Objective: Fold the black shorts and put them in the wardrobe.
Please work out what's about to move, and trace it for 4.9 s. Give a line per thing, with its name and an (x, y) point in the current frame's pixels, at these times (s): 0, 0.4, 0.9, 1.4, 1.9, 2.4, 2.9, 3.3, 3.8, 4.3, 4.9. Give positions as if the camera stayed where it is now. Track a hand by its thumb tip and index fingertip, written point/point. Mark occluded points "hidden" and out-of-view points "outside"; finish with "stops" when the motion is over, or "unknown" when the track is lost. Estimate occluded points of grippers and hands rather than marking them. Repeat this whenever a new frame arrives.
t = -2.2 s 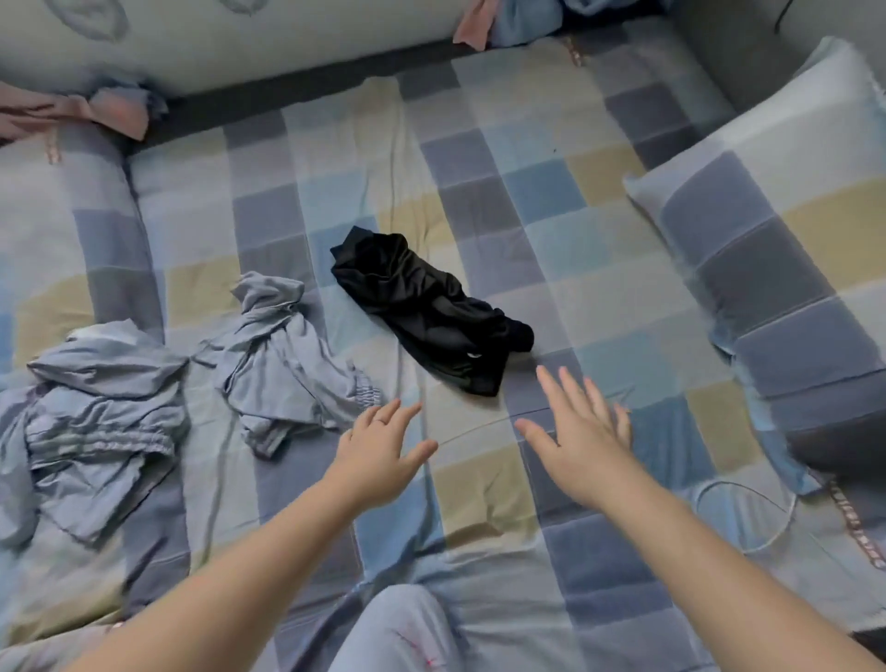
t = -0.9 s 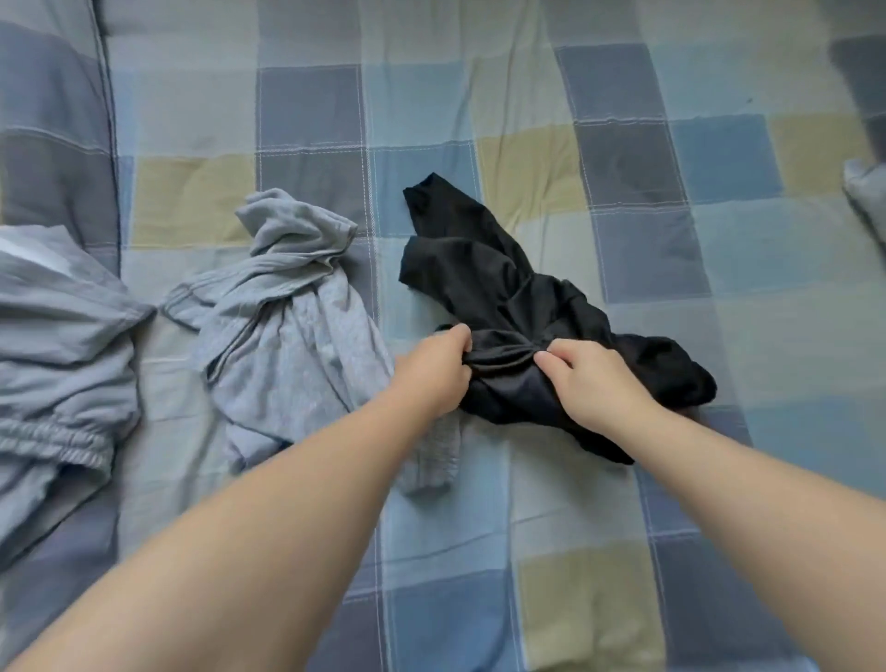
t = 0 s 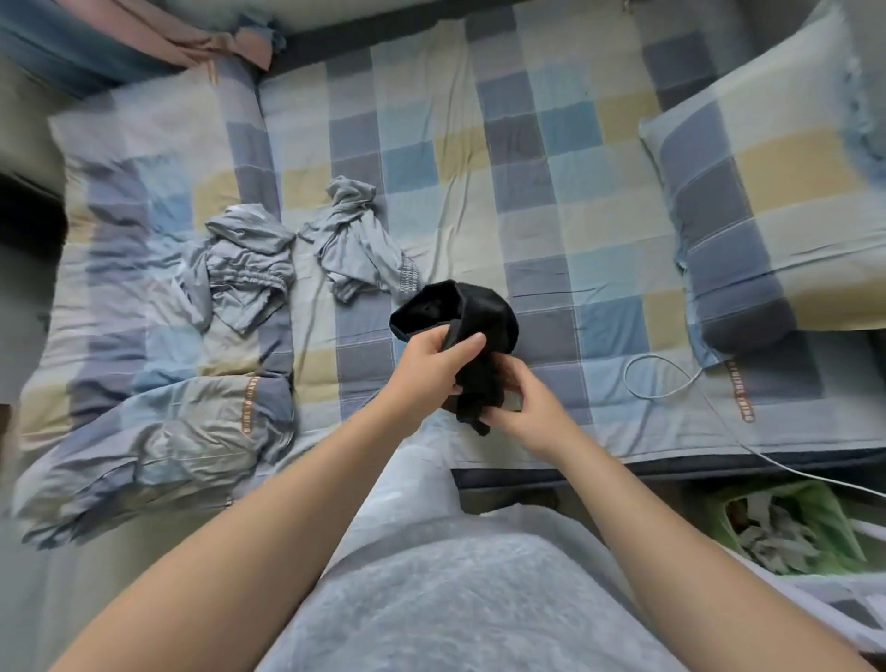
black drawstring shorts: (468, 337) (479, 442) (340, 326) (141, 318) (79, 349) (47, 336) (170, 408) (125, 380) (115, 432) (43, 456) (70, 480)
left hand: (482, 339)/(484, 348) (466, 295)/(459, 314) (258, 241)/(236, 254) (93, 290)/(105, 233) (97, 297)/(112, 309) outside (113, 362)/(144, 335) (176, 364)/(172, 363) (145, 369)/(157, 360) (54, 376)/(68, 360) (53, 365)/(60, 352)
right hand: (471, 409)/(484, 354) (478, 388)/(474, 388) (464, 307)/(445, 337) (151, 158)/(111, 170) (38, 189)/(26, 177) (161, 352)/(183, 302) (151, 265)/(168, 264) outside/(4, 238) (30, 371)/(41, 358) (170, 407)/(196, 354) (130, 356)/(121, 378)

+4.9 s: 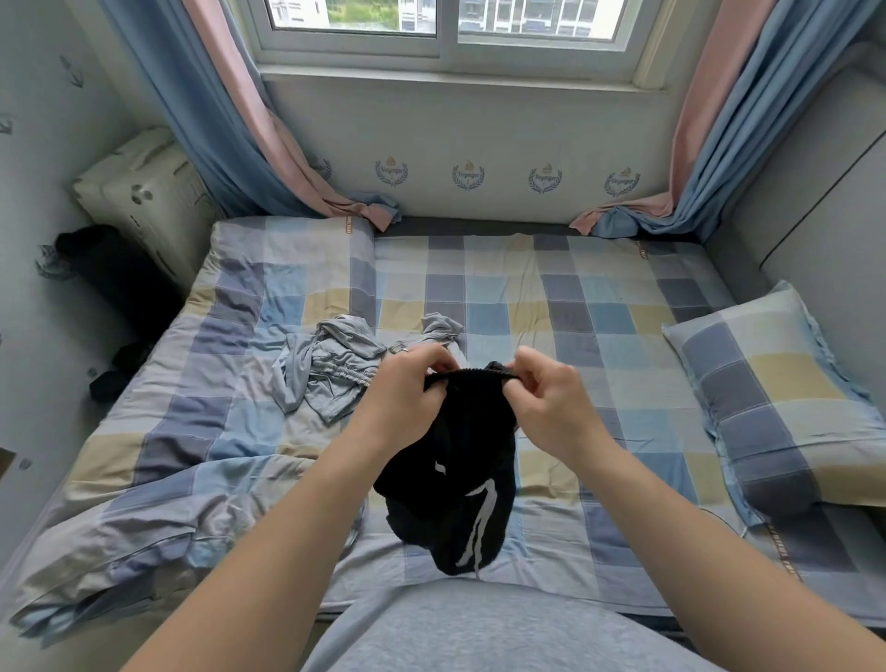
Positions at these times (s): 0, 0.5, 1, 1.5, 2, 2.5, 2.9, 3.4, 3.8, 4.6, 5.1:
black drawstring shorts: (457, 464) (485, 465) (476, 448) (476, 463) (472, 445) (485, 414) (487, 433) (504, 417) (500, 402) (488, 444) (529, 389)
left hand: (435, 384)/(455, 375) (381, 422)/(399, 405) (390, 385)/(394, 368) (363, 411)/(391, 400) (432, 415)/(414, 401) (409, 375)/(402, 377) (407, 344)/(408, 370) (498, 369)/(511, 355) (495, 385)/(501, 355) (460, 405)/(462, 389) (485, 403)/(480, 389)
right hand: (512, 385)/(528, 394) (588, 388)/(583, 370) (558, 424)/(548, 428) (596, 415)/(599, 409) (587, 430)/(575, 387) (595, 386)/(595, 392) (588, 358)/(589, 384) (530, 346)/(514, 368) (543, 355)/(514, 343) (505, 398)/(510, 373) (546, 403)/(563, 390)

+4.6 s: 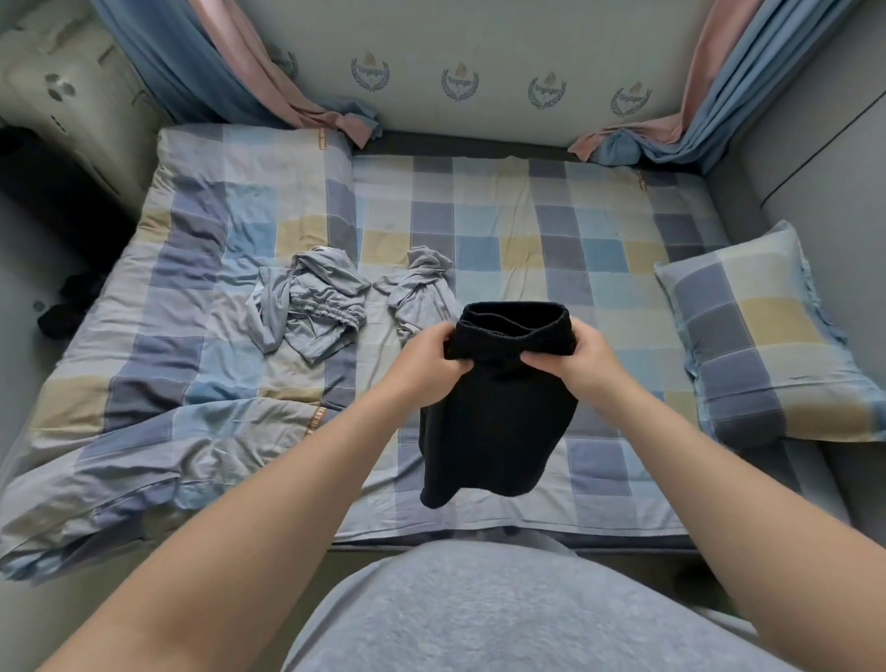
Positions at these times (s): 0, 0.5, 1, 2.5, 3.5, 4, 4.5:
black drawstring shorts: (498, 405) (544, 343) (482, 485) (475, 493) (541, 513) outside hidden
left hand: (467, 362)/(469, 344) (493, 357)/(488, 342) (450, 577)/(448, 567) (452, 490)/(424, 490) (499, 493)/(493, 517) (725, 627)/(696, 662) outside
right hand: (519, 357)/(526, 329) (558, 359)/(578, 346) (526, 584)/(514, 564) (499, 485)/(515, 481) (568, 490)/(564, 485) outside unknown

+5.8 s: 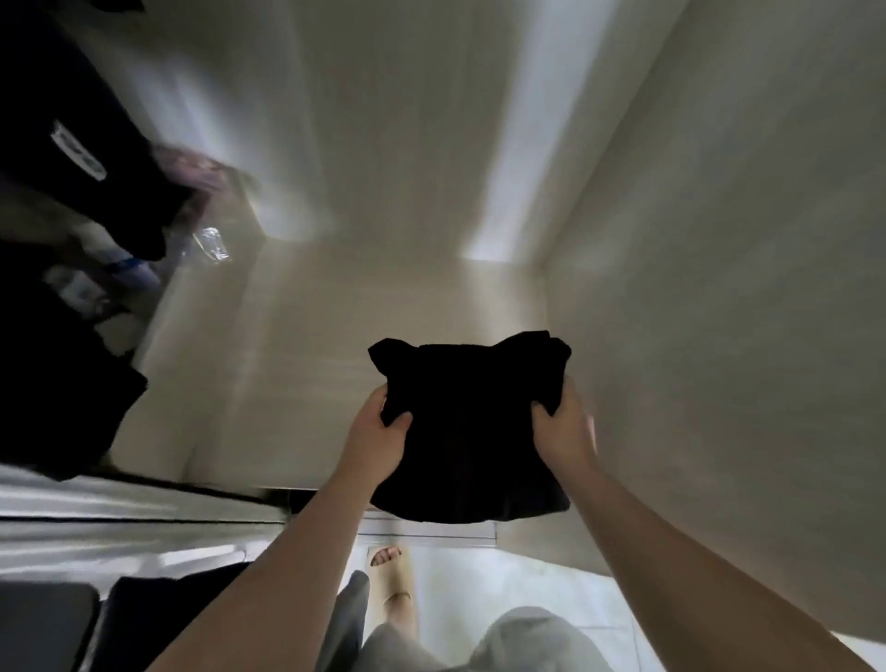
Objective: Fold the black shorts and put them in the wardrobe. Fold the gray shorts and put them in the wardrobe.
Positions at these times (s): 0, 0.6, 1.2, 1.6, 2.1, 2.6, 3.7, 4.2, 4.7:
black drawstring shorts: (471, 430) (465, 418) (470, 362) (477, 303) (461, 320) (461, 320) (461, 320) hidden hidden
left hand: (409, 412)/(404, 383) (436, 511)/(435, 452) (446, 428)/(448, 386) (455, 356)/(457, 319) (436, 449)/(437, 417) (435, 559)/(423, 512) outside unknown
right hand: (538, 402)/(541, 375) (466, 514)/(492, 451) (471, 425)/(493, 382) (477, 360)/(498, 321) (476, 445)/(496, 418) (473, 550)/(482, 500) outside unknown

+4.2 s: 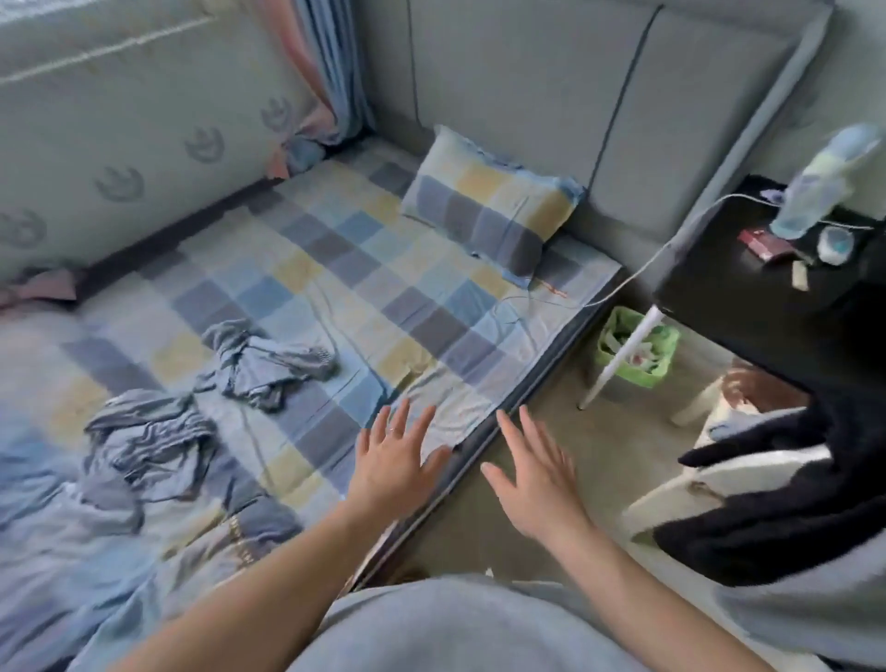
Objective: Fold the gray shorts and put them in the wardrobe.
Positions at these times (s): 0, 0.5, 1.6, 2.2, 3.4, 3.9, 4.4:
gray shorts: (260, 364) (260, 364) (260, 364) (273, 371) (308, 337) (267, 320) (102, 406)
left hand: (447, 440)/(432, 399) (266, 435)/(242, 422) (221, 375)/(200, 370) (216, 383)/(210, 385) (273, 341)/(283, 349) (126, 296)/(143, 280) outside
right hand: (485, 457)/(501, 406) (328, 398)/(327, 358) (224, 347)/(217, 330) (226, 360)/(220, 355) (323, 307)/(325, 301) (243, 259)/(253, 260) (180, 342)/(178, 351)

